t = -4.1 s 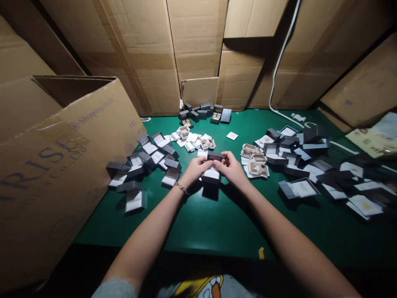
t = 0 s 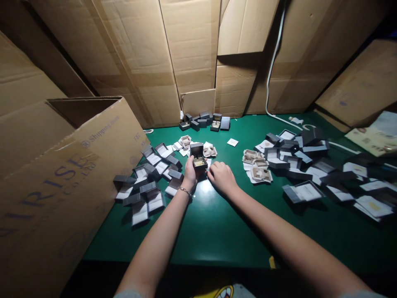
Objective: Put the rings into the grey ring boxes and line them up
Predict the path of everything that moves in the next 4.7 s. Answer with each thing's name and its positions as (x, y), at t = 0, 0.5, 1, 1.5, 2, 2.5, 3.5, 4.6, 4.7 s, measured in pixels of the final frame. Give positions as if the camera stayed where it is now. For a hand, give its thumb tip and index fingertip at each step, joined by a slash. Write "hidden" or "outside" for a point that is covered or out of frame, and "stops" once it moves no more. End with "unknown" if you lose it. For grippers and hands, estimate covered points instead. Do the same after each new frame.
grey hinged ring box: (198, 160) (200, 159) (198, 158) (205, 163) (211, 165) (211, 165) (216, 167) stops
white square lid pad: (208, 164) (215, 165) (222, 166) (228, 162) (221, 165) (215, 166) hidden hidden hidden
left hand: (193, 155)/(201, 156) (198, 157)/(199, 156) (198, 157)/(199, 154) (200, 159)/(207, 158) (207, 161)/(217, 160) (207, 159)/(218, 160) (217, 173)/(219, 166) (221, 175)/(222, 167) (220, 175)/(222, 168)
right hand: (208, 171)/(209, 172) (221, 169)/(225, 158) (223, 171)/(223, 169) (231, 164)/(228, 161) (222, 165)/(221, 163) (220, 168)/(217, 167) (223, 170)/(220, 170) (217, 174)/(214, 169) (217, 173)/(214, 169)

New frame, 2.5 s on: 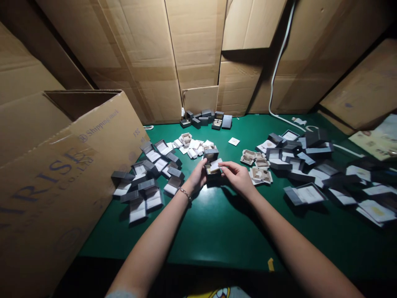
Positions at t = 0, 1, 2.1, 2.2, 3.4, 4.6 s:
white slotted ring cushion: (248, 156) (248, 156) (248, 156) (248, 156) (247, 157) (235, 159)
left hand: (208, 157)/(219, 159) (218, 173)/(220, 165) (222, 174)/(223, 167) (221, 174)/(223, 167) (210, 166)/(210, 162) (204, 158)/(209, 157)
right hand: (221, 167)/(218, 166) (224, 170)/(221, 169) (218, 173)/(215, 168) (218, 172)/(215, 167) (242, 161)/(244, 154) (238, 156)/(231, 150)

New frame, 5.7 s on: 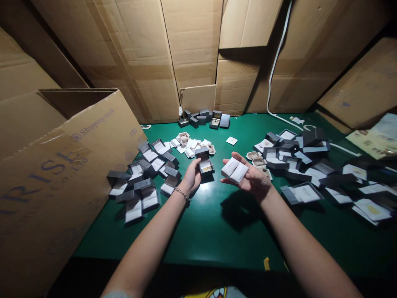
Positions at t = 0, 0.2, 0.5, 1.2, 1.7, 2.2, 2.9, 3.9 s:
grey hinged ring box: (205, 161) (205, 162) (205, 162) (203, 161) (204, 160) (204, 159) (210, 163) (215, 165)
white slotted ring cushion: (234, 171) (234, 171) (230, 167) (225, 166) (225, 166) (225, 164) (218, 172) (219, 173)
left hand: (201, 158)/(207, 156) (201, 159)/(208, 156) (200, 159)/(207, 155) (199, 158)/(205, 155) (199, 157)/(204, 152) (186, 153)/(201, 151) (204, 158)/(206, 151) (209, 161)/(210, 153)
right hand: (242, 172)/(229, 156) (243, 176)/(229, 156) (237, 172)/(228, 154) (233, 167)/(227, 156) (221, 169)/(223, 161) (220, 166)/(221, 160) (214, 173)/(212, 165) (211, 176)/(214, 163)

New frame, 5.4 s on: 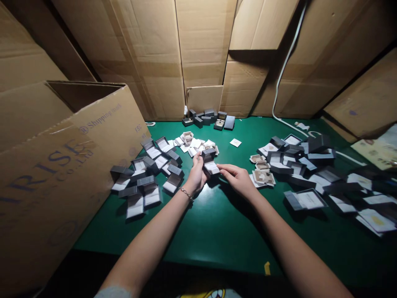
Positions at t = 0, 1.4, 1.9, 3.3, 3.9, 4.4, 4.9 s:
grey hinged ring box: (210, 162) (213, 162) (212, 162) (225, 159) stops
white slotted ring cushion: (212, 168) (214, 168) (213, 167) (227, 165) stops
left hand: (201, 155)/(200, 150) (216, 174)/(211, 154) (216, 168)/(211, 156) outside/(307, 291) outside (280, 271)/(289, 279) unknown
right hand: (221, 170)/(215, 167) (224, 173)/(216, 170) (219, 177)/(212, 168) (239, 162)/(233, 155) (240, 160)/(237, 153) stops

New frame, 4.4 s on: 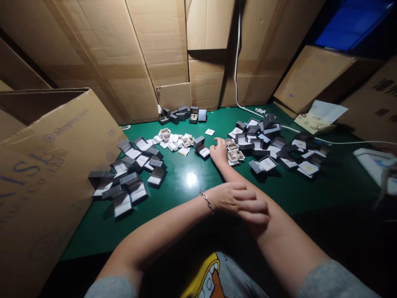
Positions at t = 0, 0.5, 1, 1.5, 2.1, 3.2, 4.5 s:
white square lid pad: (210, 132) (210, 132) (210, 132) (210, 132) (207, 134) (209, 137) (198, 145)
right hand: (215, 146)/(213, 139) (214, 147)/(213, 139) (214, 147)/(213, 139) (215, 146)/(212, 139) (208, 137)/(208, 136) (212, 135)/(213, 136) (202, 146)/(202, 150)

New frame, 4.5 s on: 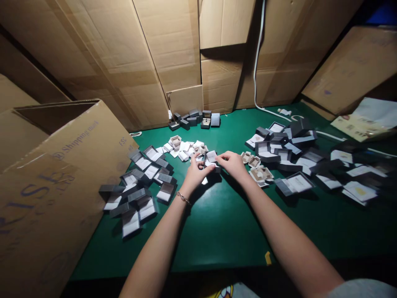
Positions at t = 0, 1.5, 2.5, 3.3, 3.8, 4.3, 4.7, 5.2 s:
grey hinged ring box: (211, 164) (201, 172) (181, 185) stops
white slotted ring cushion: hidden (200, 179) (182, 192) stops
grey ring box with tan interior: (206, 119) (206, 119) (206, 128) (203, 134) stops
grey ring box with blue-grey lid: (215, 120) (215, 120) (215, 120) (216, 121) (224, 133) (215, 164) (230, 191) (230, 190)
left hand: (213, 166)/(201, 153) (244, 205)/(237, 207) (231, 186)/(228, 188) (229, 186)/(228, 188) (223, 175)/(225, 167) (209, 161)/(208, 162) (222, 178)/(222, 182) (223, 178)/(222, 183)
right hand: (216, 157)/(215, 161) (205, 166)/(202, 157) (207, 128)/(207, 124) (212, 125)/(220, 116) (238, 129)/(236, 129) (229, 146)/(220, 159) (202, 170)/(198, 163) (201, 171)/(198, 170)

